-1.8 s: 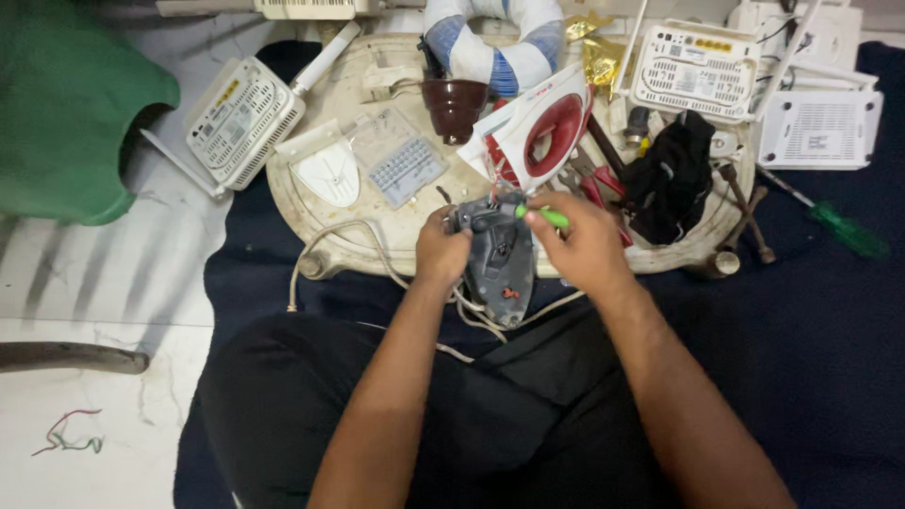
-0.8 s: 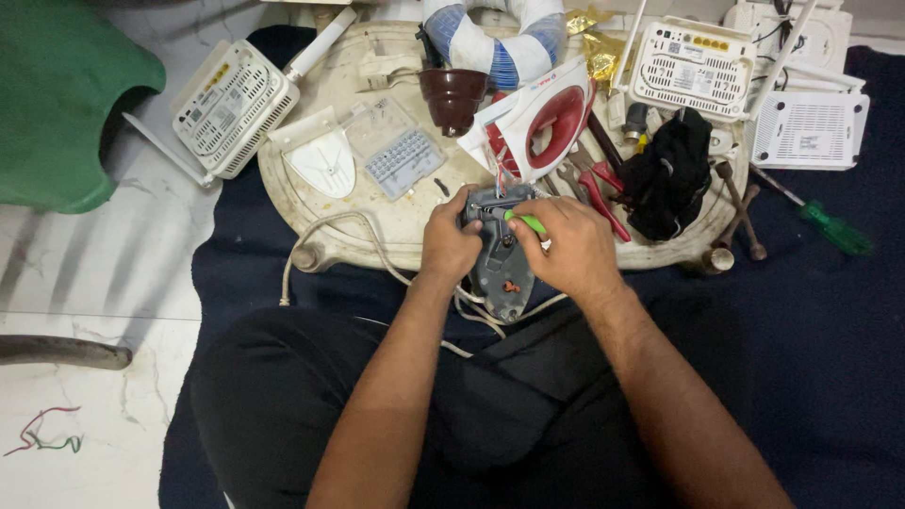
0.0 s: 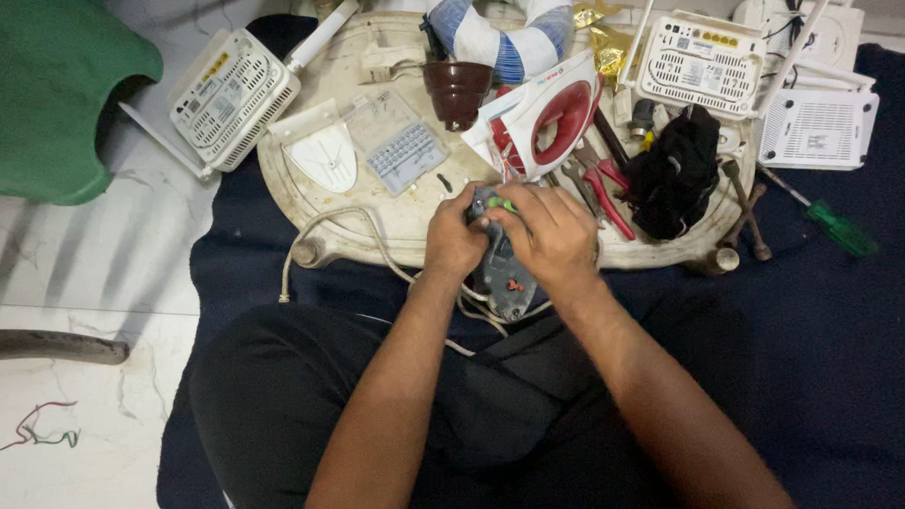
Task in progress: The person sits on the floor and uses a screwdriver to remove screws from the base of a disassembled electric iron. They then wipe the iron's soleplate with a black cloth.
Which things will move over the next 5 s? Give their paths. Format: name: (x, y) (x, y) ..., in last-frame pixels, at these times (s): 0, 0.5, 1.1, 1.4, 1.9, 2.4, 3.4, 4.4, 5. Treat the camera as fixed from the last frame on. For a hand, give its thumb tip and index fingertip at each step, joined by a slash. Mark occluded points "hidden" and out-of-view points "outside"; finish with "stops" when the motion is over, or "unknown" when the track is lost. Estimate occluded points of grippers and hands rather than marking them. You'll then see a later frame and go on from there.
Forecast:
small screwdriver with lime green handle: (499, 204) (510, 200) (508, 204) (514, 200) (534, 211) (511, 200) hidden hidden hidden
right hand: (492, 208)/(502, 189) (520, 200)/(521, 172) (525, 213)/(523, 186) (516, 192)/(527, 181) (515, 208)/(548, 214) (507, 201)/(522, 197) (506, 209)/(518, 229) (508, 194)/(532, 206) (501, 193)/(518, 189)

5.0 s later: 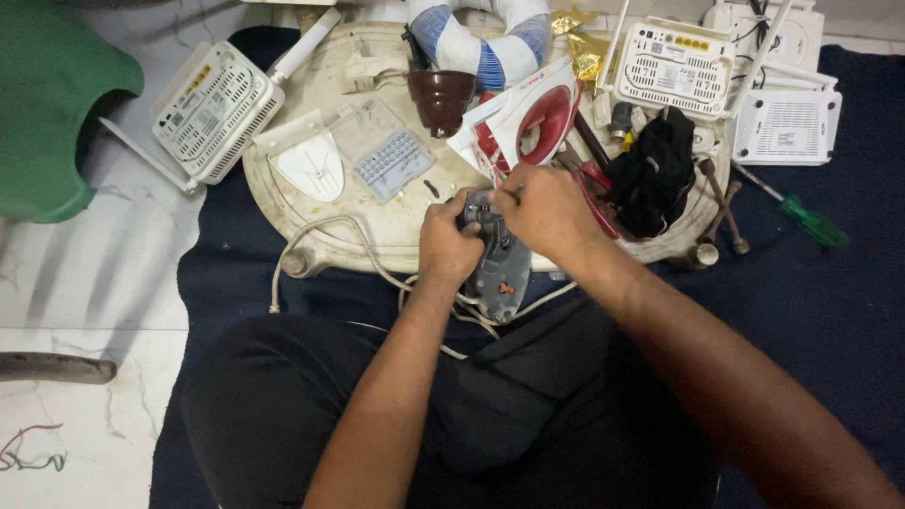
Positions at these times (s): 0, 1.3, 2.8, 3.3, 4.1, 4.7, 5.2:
right hand: (492, 198)/(508, 193) (508, 227)/(501, 205) (496, 218)/(526, 223) (497, 214)/(499, 209) (497, 219)/(492, 203) (494, 213)/(517, 211) (486, 204)/(505, 205)

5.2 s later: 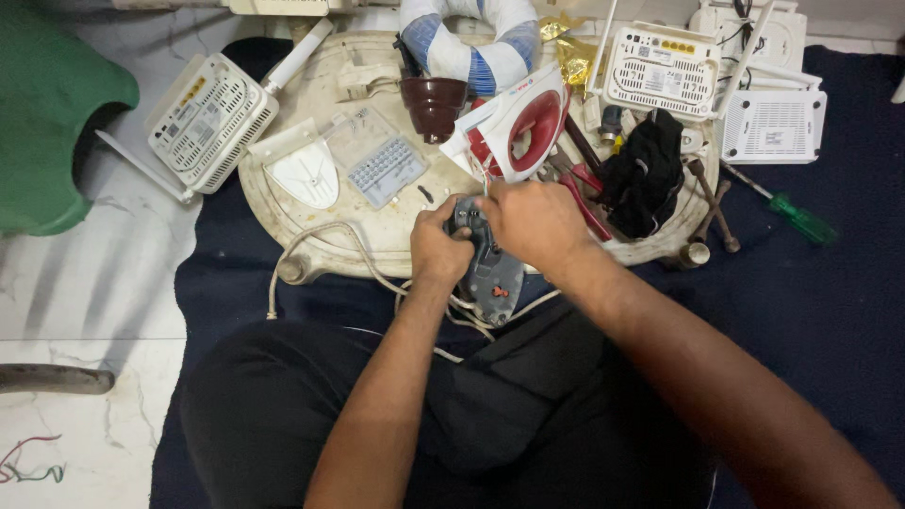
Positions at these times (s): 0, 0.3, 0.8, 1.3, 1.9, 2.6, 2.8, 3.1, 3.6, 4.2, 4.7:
right hand: (480, 205)/(499, 206) (488, 221)/(487, 213) (499, 221)/(484, 213) (486, 228)/(483, 211) (483, 200)/(490, 196) (485, 228)/(484, 208) (480, 196)/(497, 199) (480, 216)/(479, 201) (486, 213)/(479, 197) (476, 212)/(496, 211) (487, 221)/(502, 207)

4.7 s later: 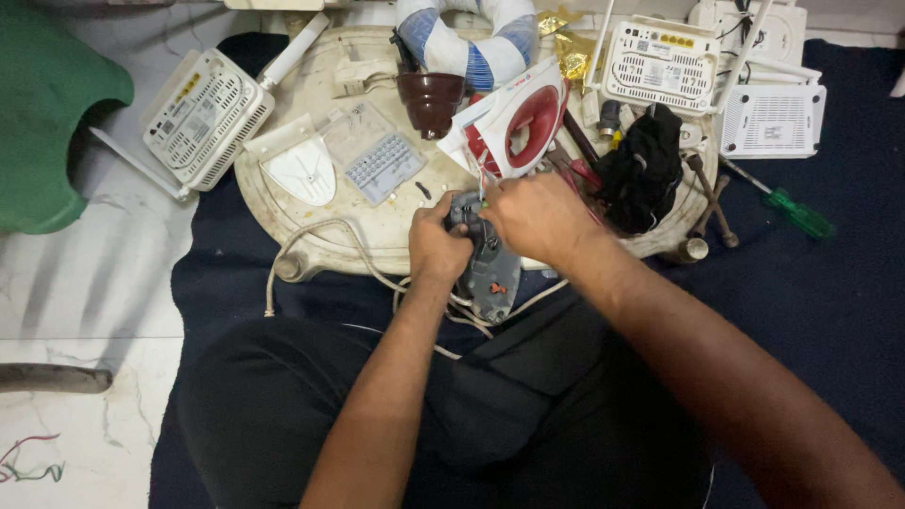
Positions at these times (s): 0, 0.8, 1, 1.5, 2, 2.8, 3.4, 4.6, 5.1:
right hand: (485, 218)/(500, 205) (485, 199)/(505, 210) (497, 224)/(487, 209) (479, 211)/(495, 209) (488, 223)/(505, 223) (484, 237)/(486, 229) (517, 232)/(507, 219) (485, 230)/(489, 216) (507, 232)/(497, 208)

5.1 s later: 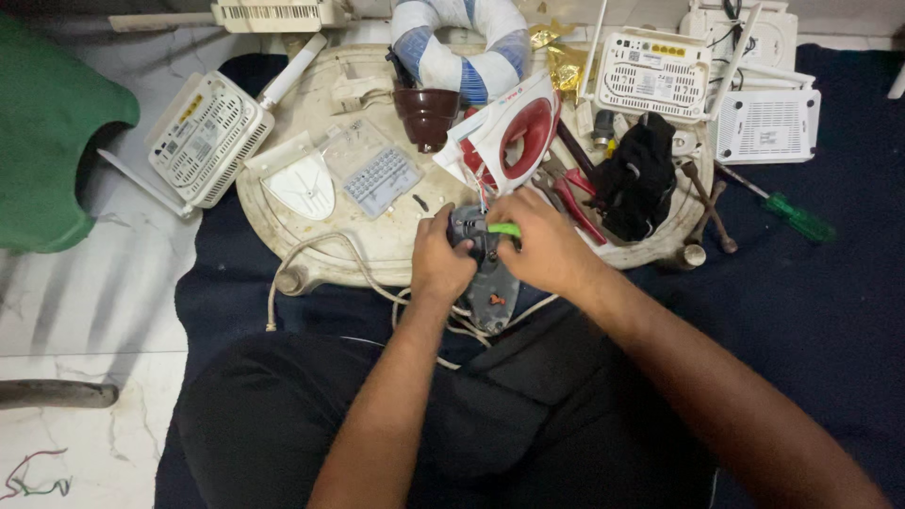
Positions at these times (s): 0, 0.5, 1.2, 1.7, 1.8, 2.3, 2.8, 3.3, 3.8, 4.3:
small screwdriver with lime green handle: (499, 229) hidden hidden (536, 265) (536, 264) (525, 218) stops
left hand: (466, 245)/(450, 203) (471, 245)/(446, 203) (464, 238)/(440, 204) (471, 241)/(447, 199) (471, 240)/(446, 198) (461, 249)/(450, 194) (478, 248)/(453, 189) (475, 252)/(479, 199) (472, 228)/(466, 192) (483, 224)/(473, 181)
right hand: (504, 241)/(494, 218) (495, 231)/(485, 205) (547, 201)/(544, 198) (513, 230)/(518, 242) (510, 227)/(517, 240) (507, 227)/(509, 234) (506, 226)/(507, 232) (503, 227)/(504, 234) (495, 222)/(500, 221) (494, 231)/(501, 219)

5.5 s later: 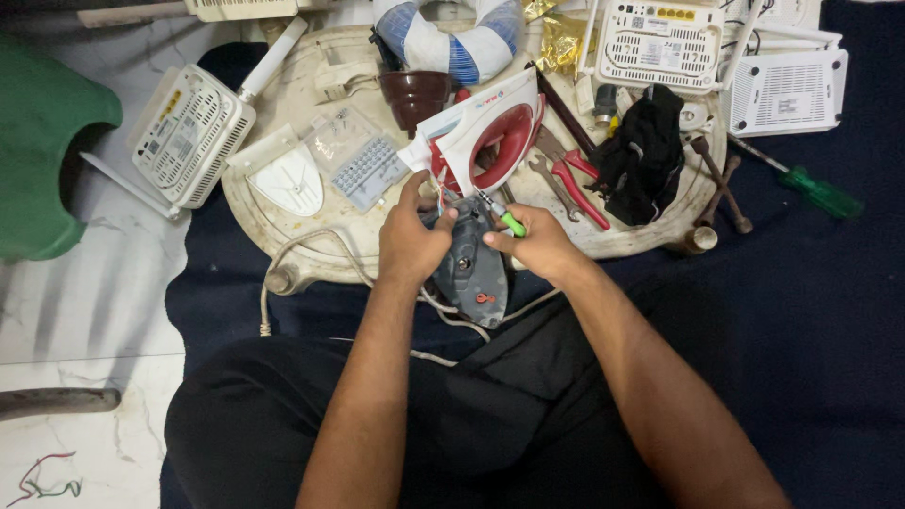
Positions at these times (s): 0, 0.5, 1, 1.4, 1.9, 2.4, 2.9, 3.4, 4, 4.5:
small screwdriver with lime green handle: (508, 221) (503, 221) (502, 220) (497, 212) (530, 231) (562, 250) (558, 251) (540, 205) (550, 200) (531, 191)
grey iron soleplate base: (471, 262) (474, 262) (477, 260) (474, 260) (501, 257) (514, 256) (507, 256) (480, 263) (480, 264) (487, 264)
red and white iron housing: (482, 137) (482, 138) (487, 132) (487, 134) (496, 136) (501, 132) (509, 122) (505, 131) stops
left hand: (451, 216)/(423, 171) (457, 215)/(428, 190) (460, 213)/(431, 186) (454, 209)/(426, 192) (489, 228)/(436, 203) (500, 238)/(459, 203) (456, 244)/(461, 231) (459, 224)/(437, 210) (456, 221)/(433, 207) (463, 226)/(444, 208)
right hand: (486, 239)/(493, 234) (484, 230)/(486, 231) (485, 228)/(484, 223) (489, 216)/(483, 223) (512, 208)/(513, 222) (542, 212)/(541, 224) (539, 209)/(534, 219) (516, 208)/(537, 186) (533, 207)/(549, 194) (510, 185)/(517, 200)

